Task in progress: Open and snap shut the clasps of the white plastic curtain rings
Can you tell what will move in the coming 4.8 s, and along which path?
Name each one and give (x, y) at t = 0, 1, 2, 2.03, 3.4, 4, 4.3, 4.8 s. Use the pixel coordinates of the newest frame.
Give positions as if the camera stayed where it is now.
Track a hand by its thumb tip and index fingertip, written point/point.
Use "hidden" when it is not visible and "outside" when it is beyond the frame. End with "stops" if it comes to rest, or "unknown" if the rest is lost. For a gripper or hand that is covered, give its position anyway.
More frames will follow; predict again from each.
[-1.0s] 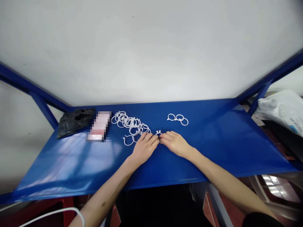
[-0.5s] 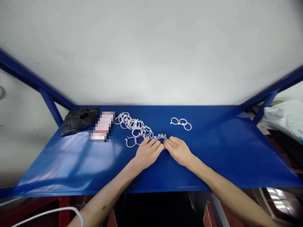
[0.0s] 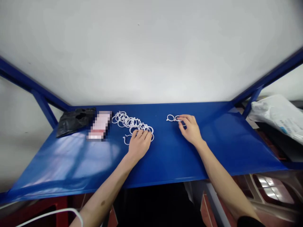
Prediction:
three white curtain rings: (178, 119) (179, 122) (180, 122) (180, 122) (167, 122) (160, 135) stops
left hand: (151, 135)/(151, 135) (148, 134)/(148, 135) (148, 134)/(149, 135) (148, 133)/(149, 135) (147, 132)/(147, 133) (155, 137)/(156, 135) (153, 137)/(156, 132) (157, 139)/(158, 132)
right hand: (180, 123)/(177, 119) (178, 125)/(179, 125) (176, 122)/(180, 123) (176, 122)/(180, 122) (168, 127)/(168, 126) (160, 142)/(160, 138) stops

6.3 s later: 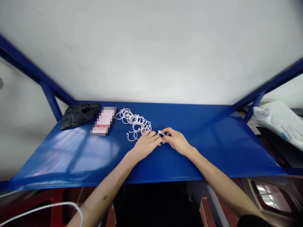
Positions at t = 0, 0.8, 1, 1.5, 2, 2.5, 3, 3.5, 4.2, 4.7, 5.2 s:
pile of white curtain rings: (135, 122) (135, 122) (135, 122) (135, 122) (137, 124) (135, 124) (139, 127) stops
left hand: (160, 141)/(160, 142) (157, 137)/(156, 141) (155, 136)/(157, 137) (140, 125)/(137, 128) (138, 118)/(132, 110) (139, 122)/(134, 111) (139, 122)/(140, 114) (143, 127)/(139, 115) (138, 126)/(139, 116) (140, 126)/(142, 117) (136, 122)/(130, 115)
right hand: (163, 139)/(163, 141) (162, 137)/(163, 141) (162, 140)/(158, 136) (170, 130)/(168, 124) (155, 140)/(157, 127) (140, 131)/(144, 117) (151, 137)/(143, 120) (143, 136)/(143, 123) (140, 137)/(142, 120) (146, 130)/(150, 120) (144, 131)/(150, 118)

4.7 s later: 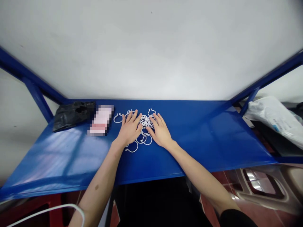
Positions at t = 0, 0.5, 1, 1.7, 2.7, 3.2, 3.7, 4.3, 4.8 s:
pile of white curtain rings: (141, 125) (140, 126) (138, 128) (141, 124) (137, 120) stops
white plastic curtain ring: hidden hidden hidden hidden (154, 124) (163, 124) (166, 128) (164, 132) (165, 133)
left hand: (140, 124)/(142, 114) (136, 120)/(129, 113) (145, 141)/(136, 123) (152, 129)/(153, 118) (148, 122)/(150, 123) (159, 131)/(165, 130) (162, 130)/(162, 125) (162, 131)/(162, 133) (161, 131)/(161, 136)
right hand: (147, 127)/(150, 118) (144, 129)/(150, 116) (144, 129)/(148, 115) (163, 125)/(163, 117) (167, 126)/(165, 122) (169, 127)/(166, 120) (170, 127)/(168, 125) (166, 133)/(164, 133) (166, 134)/(163, 133)

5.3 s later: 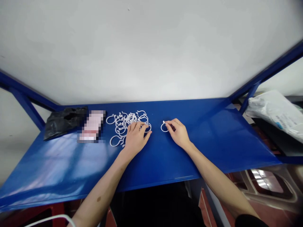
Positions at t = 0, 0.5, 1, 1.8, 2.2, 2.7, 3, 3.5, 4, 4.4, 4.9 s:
white plastic curtain ring: (165, 127) (173, 121) (183, 119) stops
white plastic curtain ring: (147, 127) (147, 126) (156, 129) (156, 136) (156, 137) (175, 121) (181, 118) stops
white plastic curtain ring: hidden hidden hidden (148, 128) (148, 128) (148, 128) (149, 126) (151, 126) (155, 131) (156, 134) (156, 137)
left hand: (151, 131)/(148, 127) (148, 130)/(148, 131) (153, 134)/(156, 135) (154, 133)/(156, 135) (154, 135)/(156, 138) (149, 131)/(148, 129) (150, 131)/(150, 131) (152, 131)/(152, 130) (158, 138)/(160, 137) (154, 132)/(155, 133) (151, 135)/(154, 137)
right hand: (167, 124)/(164, 123) (175, 119)/(175, 119) (170, 125)/(166, 120) (161, 135)/(158, 137) (161, 138)/(157, 140) (178, 118)/(176, 117) (185, 114)/(184, 116) (184, 114)/(184, 115) (161, 133)/(158, 128) (161, 135)/(157, 132) (160, 140)/(156, 139)

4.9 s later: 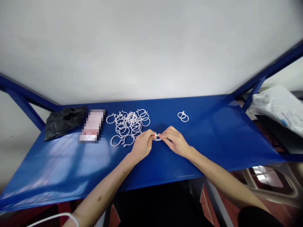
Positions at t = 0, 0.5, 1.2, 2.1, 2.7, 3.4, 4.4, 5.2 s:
white plastic curtain ring: (157, 137) (181, 118) (182, 120) (182, 120) (182, 120) hidden hidden hidden
white plastic curtain ring: (146, 122) (146, 122) (158, 130) (157, 134) (164, 132) (182, 117) stops
white plastic curtain ring: hidden hidden (146, 120) (146, 120) (146, 120) (153, 126) (158, 135) (158, 137)
left hand: (153, 134)/(156, 137) (148, 129)/(148, 126) (156, 136)/(159, 136) (154, 131)/(154, 128) (156, 132)/(155, 123) (153, 132)/(154, 131) (156, 134)/(157, 136) (156, 134)/(156, 137)
right hand: (161, 139)/(157, 138) (183, 115)/(181, 114) (163, 132)/(160, 126) (161, 134)/(158, 132) (166, 129)/(162, 128) (175, 121)/(172, 118) (160, 136)/(157, 136) (162, 137)/(159, 138)

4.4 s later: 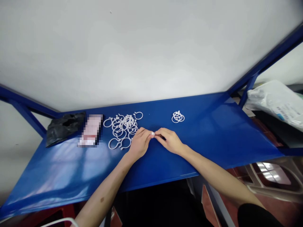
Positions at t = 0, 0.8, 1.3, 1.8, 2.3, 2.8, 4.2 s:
white plastic curtain ring: (154, 136) (154, 137) (164, 122) (176, 118) stops
white plastic curtain ring: (139, 115) (139, 115) (139, 115) (139, 115) (142, 117) (154, 129) (165, 122)
left hand: (151, 134)/(154, 136) (152, 135)/(153, 138) (152, 133)/(152, 127) (147, 130)/(147, 126) (145, 119)/(145, 119) (153, 138)/(157, 136) (149, 133)/(150, 127)
right hand: (156, 137)/(153, 136) (158, 137)/(154, 138) (167, 122)/(165, 121) (181, 110)/(180, 111) (180, 112)/(178, 113) (158, 132)/(157, 128) (167, 118)/(163, 118)

